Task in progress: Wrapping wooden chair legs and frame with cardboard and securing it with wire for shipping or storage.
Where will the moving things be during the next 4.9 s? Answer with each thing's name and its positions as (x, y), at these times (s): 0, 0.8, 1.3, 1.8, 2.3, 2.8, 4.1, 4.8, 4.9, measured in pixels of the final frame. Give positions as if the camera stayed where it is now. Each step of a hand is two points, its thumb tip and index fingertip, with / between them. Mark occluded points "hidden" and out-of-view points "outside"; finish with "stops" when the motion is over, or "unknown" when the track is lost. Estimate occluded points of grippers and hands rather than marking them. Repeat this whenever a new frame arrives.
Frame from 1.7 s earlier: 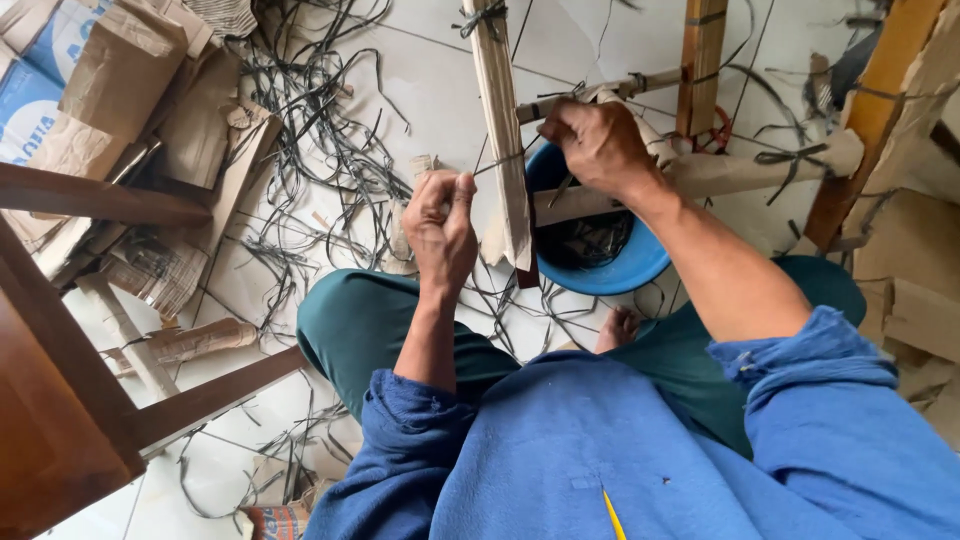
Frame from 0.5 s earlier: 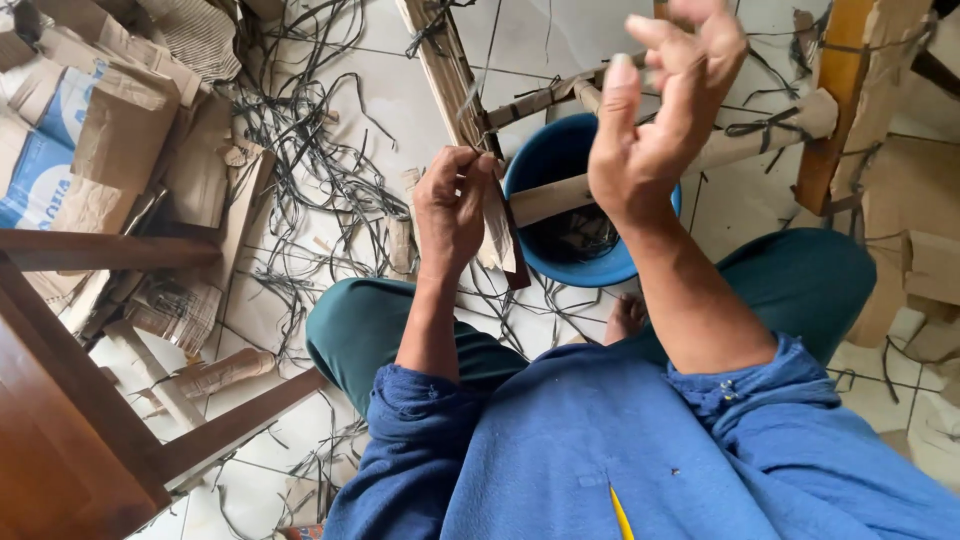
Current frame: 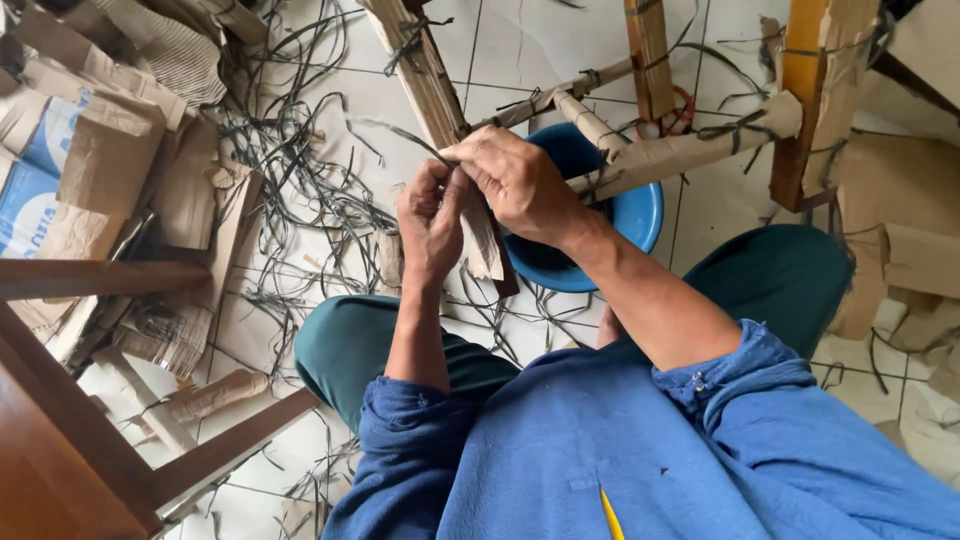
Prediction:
black tie strip: (447, 160) (442, 155) (447, 169) (453, 183) (458, 180) (470, 172) stops
black tie strip: hidden hidden hidden hidden hidden hidden (581, 239) (605, 249) (605, 246)
left hand: (461, 172)/(462, 188) (440, 158)/(427, 143) (460, 194)/(405, 162) (454, 197)/(404, 163) (454, 191)/(463, 187) (440, 205)/(443, 207) (478, 217)/(449, 196) (598, 271)/(597, 295) (588, 267)/(592, 290)
right hand: (464, 160)/(442, 155) (457, 171)/(448, 165) (454, 169)/(450, 167) (464, 182)/(475, 193) (466, 181)/(476, 196) (497, 134)/(509, 147) (583, 241)/(584, 244) (621, 205)/(618, 216) (636, 200)/(632, 202)

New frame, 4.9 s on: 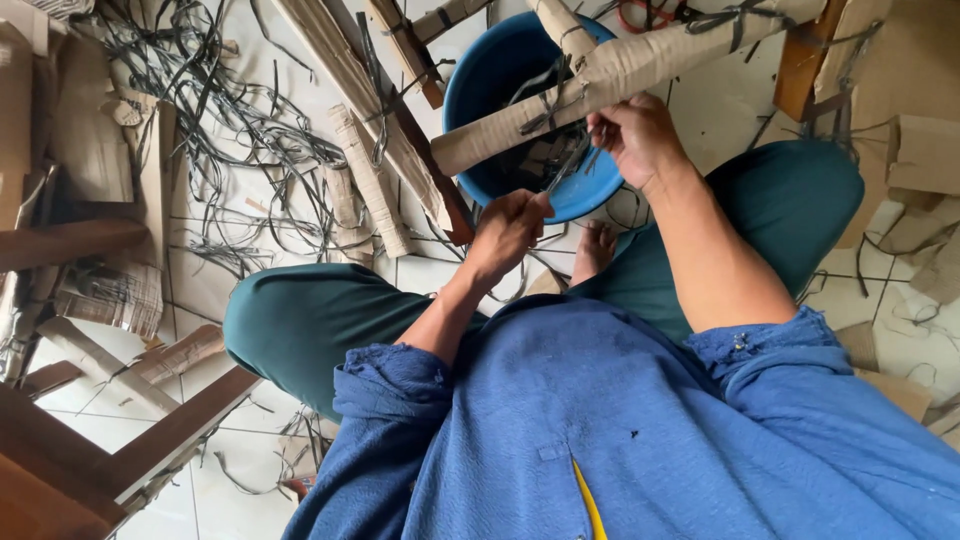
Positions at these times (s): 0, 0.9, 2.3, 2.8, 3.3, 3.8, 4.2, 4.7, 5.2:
black tie strip: (567, 168) (555, 151) (506, 187) (504, 180) (527, 192) (519, 190) (523, 195) (517, 185) (520, 180)
left hand: (545, 197)/(554, 222) (485, 206)/(488, 225) (519, 197)/(512, 192) (518, 187)/(515, 195) (533, 201)/(531, 217) (529, 204)/(525, 202) (532, 206)/(527, 203) (517, 189)/(517, 193) (525, 188)/(528, 185)
right hand: (602, 105)/(597, 108) (623, 108)/(627, 124) (522, 193)/(504, 189) (522, 196)/(505, 180) (531, 181)/(533, 173) (527, 192)/(530, 188) (532, 190)/(530, 194) (531, 184)/(522, 190) (531, 176)/(525, 177)

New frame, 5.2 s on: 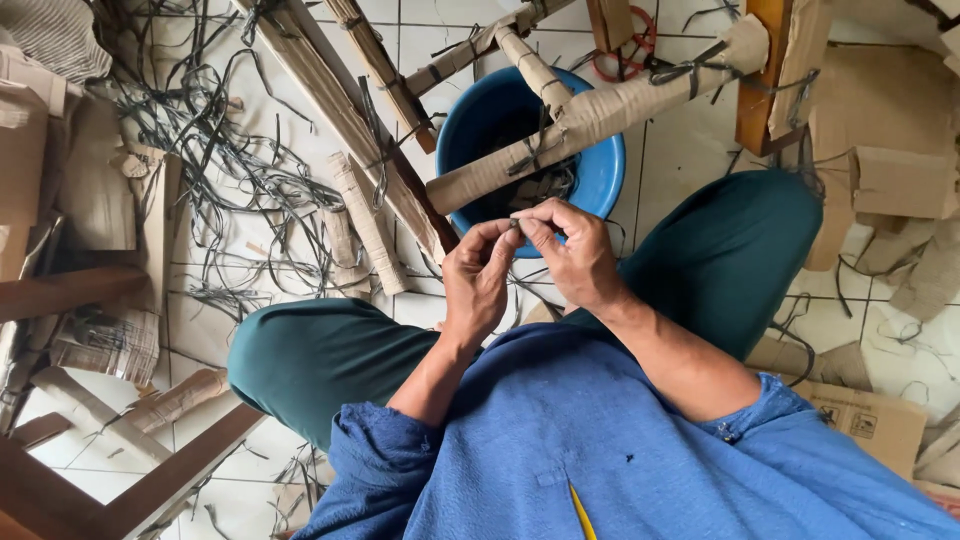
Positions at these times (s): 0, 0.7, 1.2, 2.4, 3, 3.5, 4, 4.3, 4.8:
black tie strip: (514, 225) (543, 224) (509, 243) (500, 235) (498, 246) (499, 234) (500, 235) (509, 242) (501, 237)
left hand: (519, 232)/(522, 229) (534, 240)/(538, 244) (489, 231)/(493, 213) (494, 244)/(490, 246) (498, 242)/(501, 240) (494, 234)/(500, 234) (500, 239)/(503, 230) (505, 246)/(512, 244) (501, 246)/(501, 238)
right hand: (524, 221)/(518, 222) (575, 188)/(559, 201) (528, 267)/(525, 290) (515, 235)/(507, 238) (505, 236)/(497, 246) (504, 236)/(499, 236) (510, 234)/(509, 240) (511, 228)/(509, 238) (509, 233)/(502, 232)

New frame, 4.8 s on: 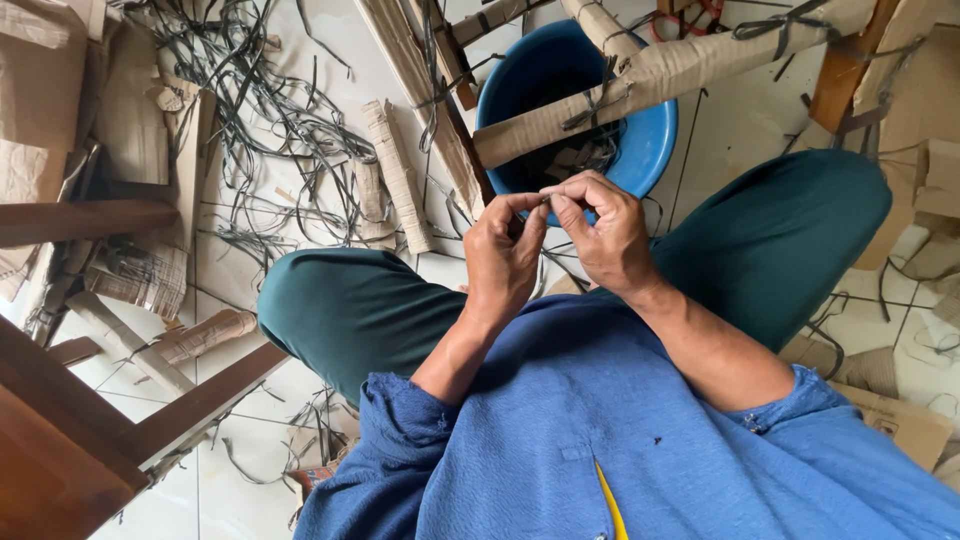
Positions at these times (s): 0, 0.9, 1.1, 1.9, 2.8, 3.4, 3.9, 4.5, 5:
black tie strip: (545, 199) (527, 194) (529, 195) (530, 195) (549, 196) (565, 228) (504, 263) (469, 198) (470, 199)
left hand: (543, 209)/(544, 202) (517, 197)/(483, 183) (518, 195)/(486, 182) (526, 200)/(493, 193) (548, 207)/(546, 202) (548, 235)/(561, 248) (459, 229)/(468, 234) (441, 200)/(450, 191) (442, 185)/(457, 201)
right hand: (554, 196)/(546, 194) (537, 199)/(536, 195) (539, 196)/(538, 196) (542, 190)/(538, 187) (562, 185)/(552, 178) (567, 206)/(570, 216) (530, 266)/(511, 271) (502, 163)/(498, 171) (473, 183)/(471, 189)

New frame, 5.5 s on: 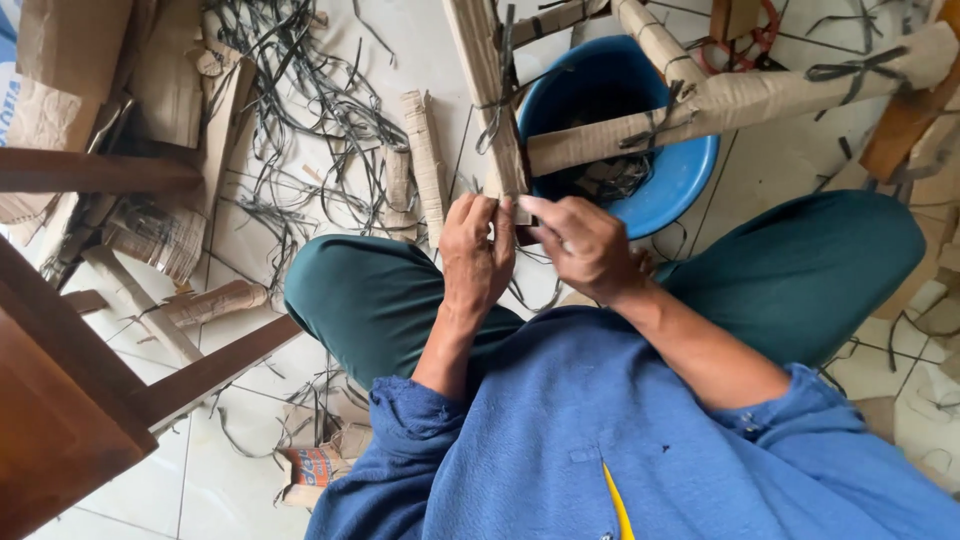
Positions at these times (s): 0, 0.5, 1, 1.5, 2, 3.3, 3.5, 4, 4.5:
black tie strip: (507, 202) (504, 204) (517, 208) (534, 195) (511, 188) (516, 188) (515, 193) (518, 189) (515, 181)
left hand: (509, 197)/(500, 223) (492, 234)/(484, 217) (506, 206)/(520, 208) (522, 201)/(526, 191) (512, 196)/(497, 171) (533, 209)/(510, 172) (530, 207)/(510, 176) (527, 206)/(513, 173) (534, 207)/(508, 158)
right hand: (539, 219)/(528, 200) (520, 203)/(519, 199) (522, 210)/(521, 209) (528, 209)/(517, 211) (522, 186)/(510, 185) (513, 194)/(511, 194) (517, 196)/(514, 200) (516, 196)/(518, 197) (508, 183)/(511, 180)

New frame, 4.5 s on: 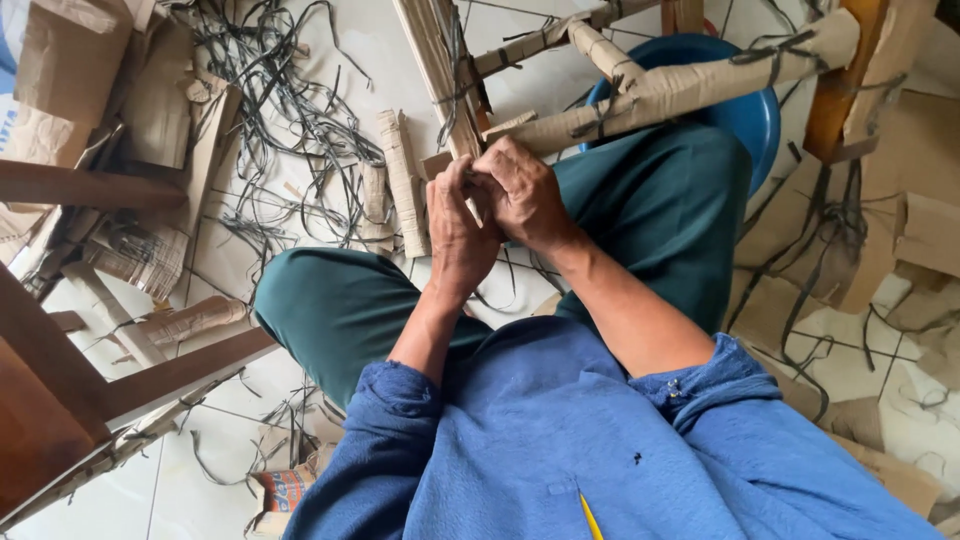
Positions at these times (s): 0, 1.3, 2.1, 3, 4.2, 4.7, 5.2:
left hand: (496, 207)/(465, 155) (473, 180)/(477, 175) (489, 187)/(482, 183) (419, 178)/(430, 184) (489, 188)/(485, 183) (483, 181)/(476, 186) (476, 181)/(449, 162)
right hand: (464, 177)/(467, 174) (476, 172)/(482, 166) (483, 171)/(483, 175) (504, 174)/(505, 200) (487, 199)/(487, 206) (486, 174)/(490, 181) (477, 181)/(471, 173)

